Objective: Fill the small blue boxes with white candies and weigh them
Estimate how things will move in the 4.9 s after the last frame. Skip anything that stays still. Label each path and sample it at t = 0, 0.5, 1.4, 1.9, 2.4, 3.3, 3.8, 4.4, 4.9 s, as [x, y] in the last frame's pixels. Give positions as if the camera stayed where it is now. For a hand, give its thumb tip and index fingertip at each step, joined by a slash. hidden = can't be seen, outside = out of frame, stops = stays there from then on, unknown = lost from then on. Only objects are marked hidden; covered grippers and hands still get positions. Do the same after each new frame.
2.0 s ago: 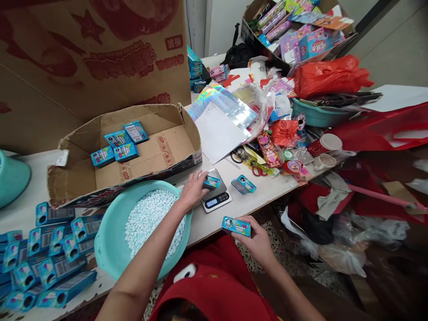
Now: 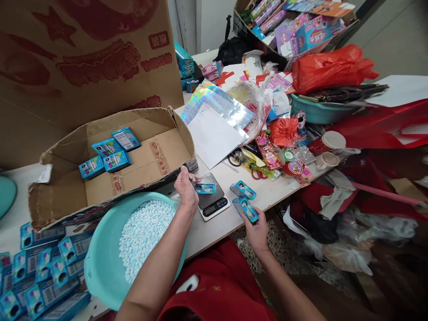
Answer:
small blue candy box: [205, 189] [205, 189] [205, 189] [63, 268] [72, 290] stops
small blue candy box: [247, 210] [247, 210] [246, 210] [210, 196] [204, 194] [180, 222] [158, 243] [191, 213] [204, 191]
left hand: [184, 167]/[190, 179] [180, 165]/[186, 178] [203, 194]/[200, 182] [59, 287]/[43, 285] [80, 289]/[61, 299] unknown
right hand: [244, 214]/[252, 208] [243, 214]/[251, 208] [244, 214]/[252, 208] [205, 205]/[212, 191] [231, 204]/[235, 195] [176, 233]/[178, 217] [152, 255]/[150, 243] [181, 223]/[184, 209] [224, 196]/[240, 182]

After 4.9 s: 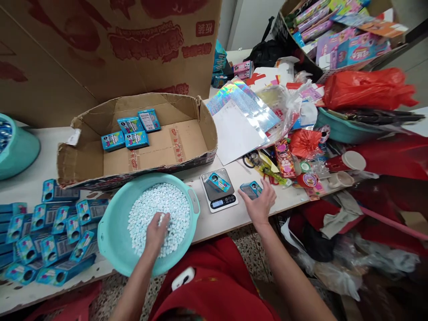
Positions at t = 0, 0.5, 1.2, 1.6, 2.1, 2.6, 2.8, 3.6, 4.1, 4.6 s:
small blue candy box: [219, 183] [219, 183] [219, 183] [219, 183] [219, 183] [219, 183] [219, 183] [222, 183] [180, 193] [177, 224]
small blue candy box: [252, 190] [254, 210] [175, 229] [189, 223] [250, 214] [256, 211] [258, 213] [252, 208] [224, 181] [217, 185]
left hand: [170, 215]/[168, 219] [152, 202]/[154, 209] [142, 206]/[147, 220] [143, 192]/[148, 204] [212, 153]/[213, 166] [202, 155]/[203, 168] [175, 182]/[175, 194] [217, 186]/[223, 177] [186, 203]/[177, 189] [130, 213]/[158, 204]
right hand: [240, 190]/[257, 181] [250, 213]/[257, 203] [168, 239]/[171, 223] [185, 232]/[190, 217] [246, 217]/[251, 209] [254, 214]/[258, 207] [254, 215]/[259, 208] [249, 210]/[254, 203] [223, 185]/[230, 175] [174, 235]/[179, 217]

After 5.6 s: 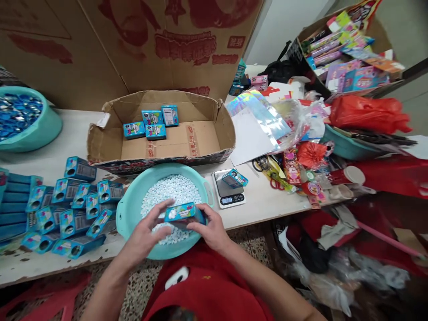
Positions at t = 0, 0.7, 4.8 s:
small blue candy box: [182, 215] [102, 240] hidden
cluster of small blue boxes: [70, 210] [70, 210] [13, 227]
left hand: [170, 218]/[171, 201] [108, 247]/[96, 244] outside
right hand: [185, 227]/[190, 211] [239, 191]/[254, 180] unknown

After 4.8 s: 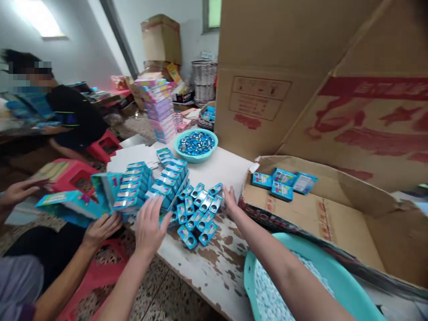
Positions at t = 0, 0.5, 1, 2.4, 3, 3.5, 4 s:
small blue candy box: [282, 191] [282, 191] [287, 185] outside outside hidden hidden
left hand: [175, 214]/[167, 198] [210, 233]/[204, 224] [224, 265]/[222, 247] [367, 318]/[343, 302] [382, 317]/outside unknown

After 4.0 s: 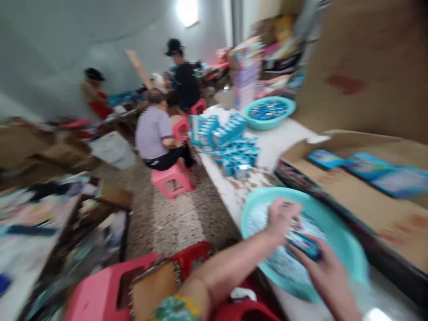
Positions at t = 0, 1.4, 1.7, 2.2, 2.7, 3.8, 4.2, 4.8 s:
small blue candy box: hidden [336, 252] [317, 249] [323, 247] [321, 241] [331, 245] outside outside
small blue candy box: [326, 160] [326, 160] [326, 160] [326, 160] [326, 160] [326, 160] [335, 167] [328, 244]
left hand: [284, 199]/[284, 203] [302, 241]/[295, 236] [321, 216]/[315, 219] [333, 206]/[324, 210] [342, 205]/[331, 210] [341, 164]/[348, 156] [332, 172]/[346, 160] [349, 237]/[361, 247]

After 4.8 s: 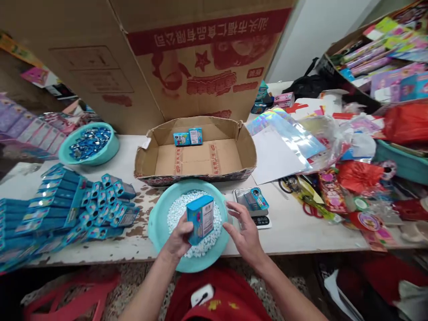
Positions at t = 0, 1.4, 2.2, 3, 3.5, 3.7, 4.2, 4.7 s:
small blue candy box: [200, 219] [231, 254] [198, 231] [202, 226] [201, 221] [210, 223] [208, 219] [199, 226]
left hand: [192, 219]/[204, 208] [217, 239]/[215, 234] [174, 207]/[178, 211] [184, 200]/[187, 207] [181, 198]/[186, 204] [182, 207]/[182, 210] [200, 228]/[197, 226] [180, 210]/[176, 209]
right hand: [225, 223]/[229, 204] [230, 258]/[230, 241] [195, 238]/[197, 224] [197, 232]/[200, 219] [198, 228]/[201, 216] [205, 229]/[208, 215] [204, 225]/[207, 214] [197, 235]/[198, 223]

